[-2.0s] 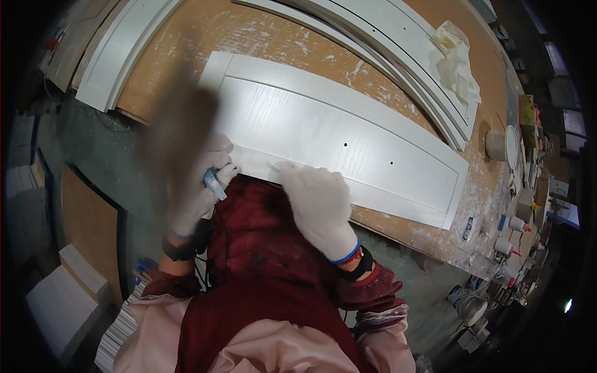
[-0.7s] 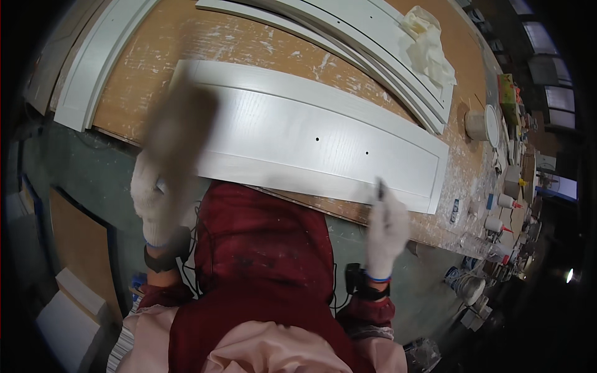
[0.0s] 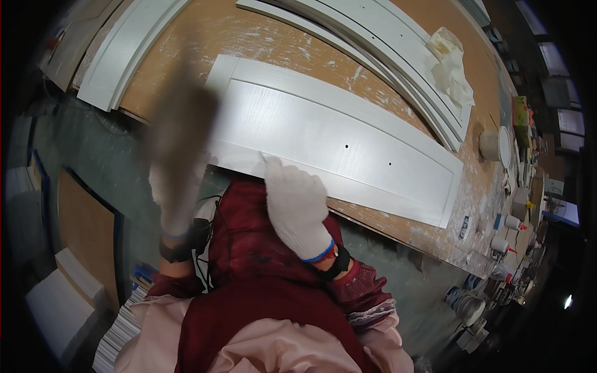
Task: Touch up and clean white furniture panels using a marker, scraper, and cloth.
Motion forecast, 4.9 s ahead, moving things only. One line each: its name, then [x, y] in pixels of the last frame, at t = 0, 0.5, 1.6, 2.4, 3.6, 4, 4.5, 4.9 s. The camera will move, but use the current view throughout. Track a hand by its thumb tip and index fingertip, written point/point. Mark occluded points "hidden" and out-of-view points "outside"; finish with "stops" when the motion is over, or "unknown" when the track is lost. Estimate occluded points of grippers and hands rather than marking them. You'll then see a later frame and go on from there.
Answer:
white furniture panel: [336, 140] [320, 137] [329, 139] [356, 157] [329, 155] [316, 157] [291, 136] [300, 136]
small metal scraper blade: [263, 158] [230, 165] [214, 215] [317, 207] [388, 215] [377, 226] [425, 177] [432, 165]
blue and white touch-up marker tube: hidden hidden hidden [282, 202] [300, 222] [301, 232] [305, 226] [341, 236]
left hand: [201, 150]/[194, 145] [185, 156]/[176, 147] [188, 157]/[178, 147] [282, 191]/[294, 175] [306, 210]/[325, 197] [307, 214]/[325, 206] [310, 212]/[322, 202] [344, 211]/[350, 205]
right hand: [272, 176]/[274, 165] [245, 181]/[241, 166] [238, 220]/[234, 206] [327, 228]/[328, 213] [390, 234]/[386, 226] [385, 234]/[380, 225] [421, 189]/[421, 183] [426, 171]/[429, 175]

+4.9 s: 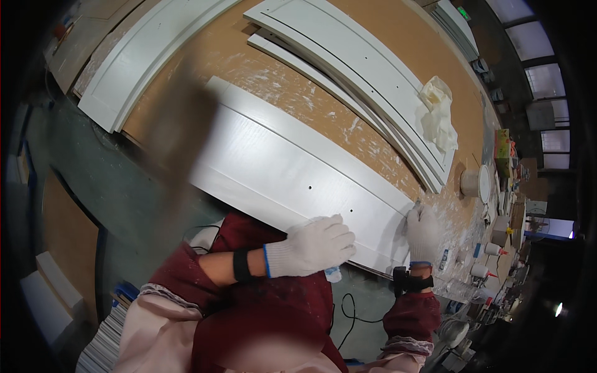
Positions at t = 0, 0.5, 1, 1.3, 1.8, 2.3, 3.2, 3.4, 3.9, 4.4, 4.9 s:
white furniture panel: [298, 179] [272, 153] [235, 159] [267, 157] [282, 165] [274, 164] [285, 147] [275, 138] [291, 173] [323, 197] [318, 198]
small metal scraper blade: [417, 206] [308, 123] [286, 101] [271, 86] [358, 207] [359, 205] [193, 137] [189, 189] [381, 199] [428, 262] [381, 210]
blue and white touch-up marker tube: [332, 272] [264, 240] [267, 244] [263, 244] [256, 245] [259, 245] [279, 244] [280, 245] [258, 244] [252, 235] [246, 239]
left hand: [336, 250]/[342, 245] [267, 220]/[275, 208] [267, 217]/[274, 207] [268, 220]/[272, 210] [261, 218]/[267, 210] [265, 218]/[271, 210] [279, 224]/[288, 211] [280, 227]/[289, 217] [262, 225]/[269, 214] [251, 216]/[266, 205] [251, 223]/[260, 209]
right hand: [411, 212]/[414, 215] [302, 131]/[312, 131] [199, 96]/[208, 94] [272, 102]/[281, 103] [364, 222]/[360, 207] [361, 219]/[358, 209] [206, 143]/[195, 134] [215, 184]/[196, 179] [378, 218]/[378, 204] [423, 269]/[428, 258] [382, 228]/[386, 214]

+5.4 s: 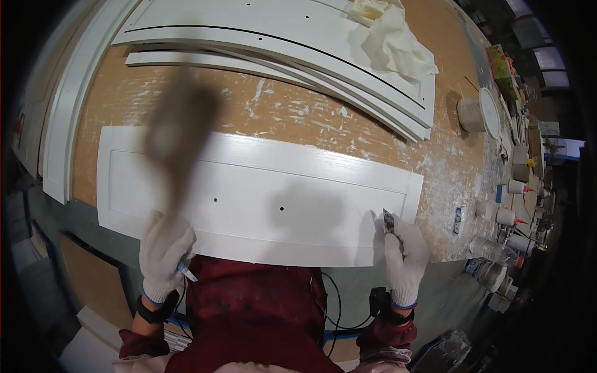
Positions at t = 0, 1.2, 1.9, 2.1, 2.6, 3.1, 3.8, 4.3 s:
white furniture panel: [252, 200] [247, 199] [205, 198] [196, 197] [199, 192] [191, 186] [188, 185] [180, 185]
small metal scraper blade: [388, 220] [411, 189] [243, 144] [187, 134] [238, 153] [272, 171] [251, 159] [216, 111]
left hand: [190, 251]/[183, 234] [185, 249]/[187, 234] [194, 251]/[189, 239] stops
right hand: [386, 237]/[388, 219] [409, 207]/[419, 185] [246, 157]/[254, 143] [193, 147]/[196, 125] [248, 167]/[251, 154] [280, 194]/[273, 168] [263, 184]/[247, 156] [221, 130]/[213, 112]

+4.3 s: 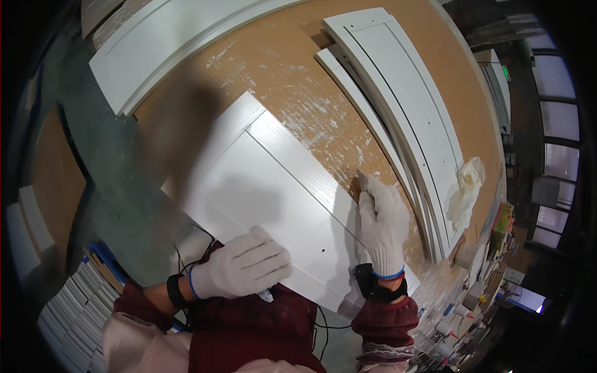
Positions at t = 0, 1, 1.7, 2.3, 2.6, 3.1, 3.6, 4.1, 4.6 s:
white furniture panel: [289, 210] [290, 207] [286, 205] [278, 201] [271, 205] [273, 203] [281, 204] [278, 201] [277, 189]
small metal scraper blade: [363, 181] [359, 197] [354, 218] [349, 225] [298, 187] [266, 139] [291, 187] [262, 186] [222, 218]
blue and white touch-up marker tube: [266, 295] [268, 296] [268, 296] [269, 299] [269, 299] stops
left hand: [269, 270]/[282, 265] [273, 269]/[287, 265] [277, 274]/[284, 266] [275, 273]/[285, 270] [276, 273]/[285, 267] [278, 279]/[286, 265] [284, 281]/[295, 267] [282, 279]/[296, 265] [284, 291]/[295, 273]
right hand: [357, 197]/[359, 178] [350, 209]/[356, 193] [349, 235]/[352, 219] [347, 241]/[346, 222] [307, 207]/[301, 179] [274, 159]/[268, 135] [298, 204]/[289, 181] [270, 203]/[259, 179] [239, 225]/[220, 199]

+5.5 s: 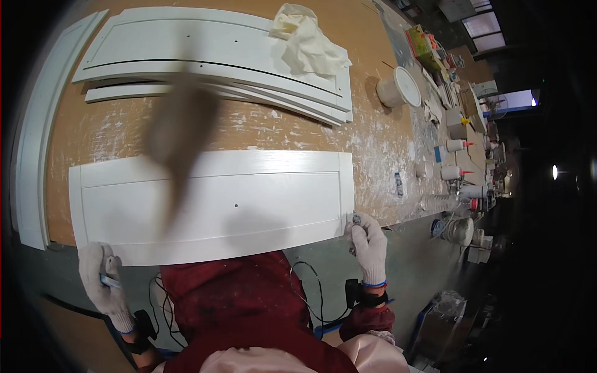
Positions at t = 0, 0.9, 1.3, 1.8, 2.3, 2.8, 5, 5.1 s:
white furniture panel: [219, 205] [256, 199] [253, 201] [237, 201] [214, 196] [225, 209] hidden hidden
small metal scraper blade: [355, 221] [330, 185] [343, 210] [344, 143] hidden hidden hidden hidden
blue and white touch-up marker tube: [110, 282] [211, 281] [210, 277] [174, 278] [63, 252] [74, 262] [54, 272] [53, 269]
left hand: [112, 263]/[102, 249] [209, 263]/[209, 246] [203, 258]/[210, 240] [179, 258]/[173, 242] [68, 239]/[57, 228] [80, 251]/[80, 241] [50, 260]/[41, 254] [49, 257]/[40, 253]
right hand: [353, 227]/[350, 219] [340, 196]/[334, 189] [347, 219]/[343, 210] [348, 149]/[347, 140] [352, 223]/[348, 216] [286, 236]/[272, 240] [36, 142]/[39, 144] [36, 144]/[39, 146]

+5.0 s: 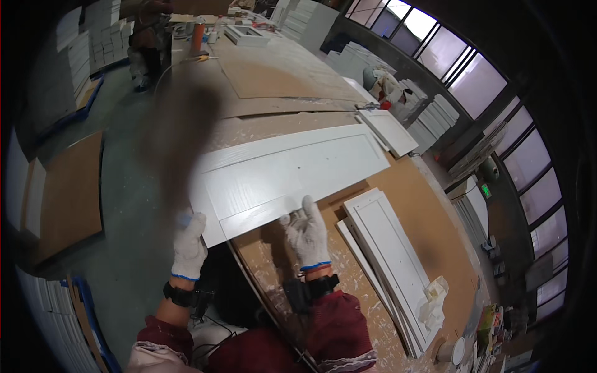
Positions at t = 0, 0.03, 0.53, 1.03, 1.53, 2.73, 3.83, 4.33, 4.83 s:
white furniture panel: [289, 175] [288, 174] [283, 170] [269, 146] stops
white furniture panel: [396, 256] [396, 256] [396, 256] [396, 256] [386, 262] [319, 334] [324, 342] [319, 320] [322, 326]
blue and white touch-up marker tube: [185, 221] [185, 218] [247, 213] [313, 206] [347, 195] [280, 306] [297, 368] outside outside
crumpled cream cloth: [433, 302] [433, 302] [433, 302] [433, 302] [433, 302] [391, 358] outside outside [433, 294]
left hand: [199, 218]/[193, 199] [199, 216]/[193, 197] [208, 192]/[203, 199] [320, 215]/[321, 210] [347, 203]/[339, 202] [287, 303]/[304, 287] [300, 361]/[319, 355] [315, 369]/[323, 368] [307, 372]/[315, 368]
right hand: [306, 196]/[300, 196] [303, 195]/[296, 194] [278, 237]/[275, 231] [411, 331]/[423, 325] [415, 344]/[418, 347] [369, 367]/[389, 351] outside outside [420, 323]/[442, 304]

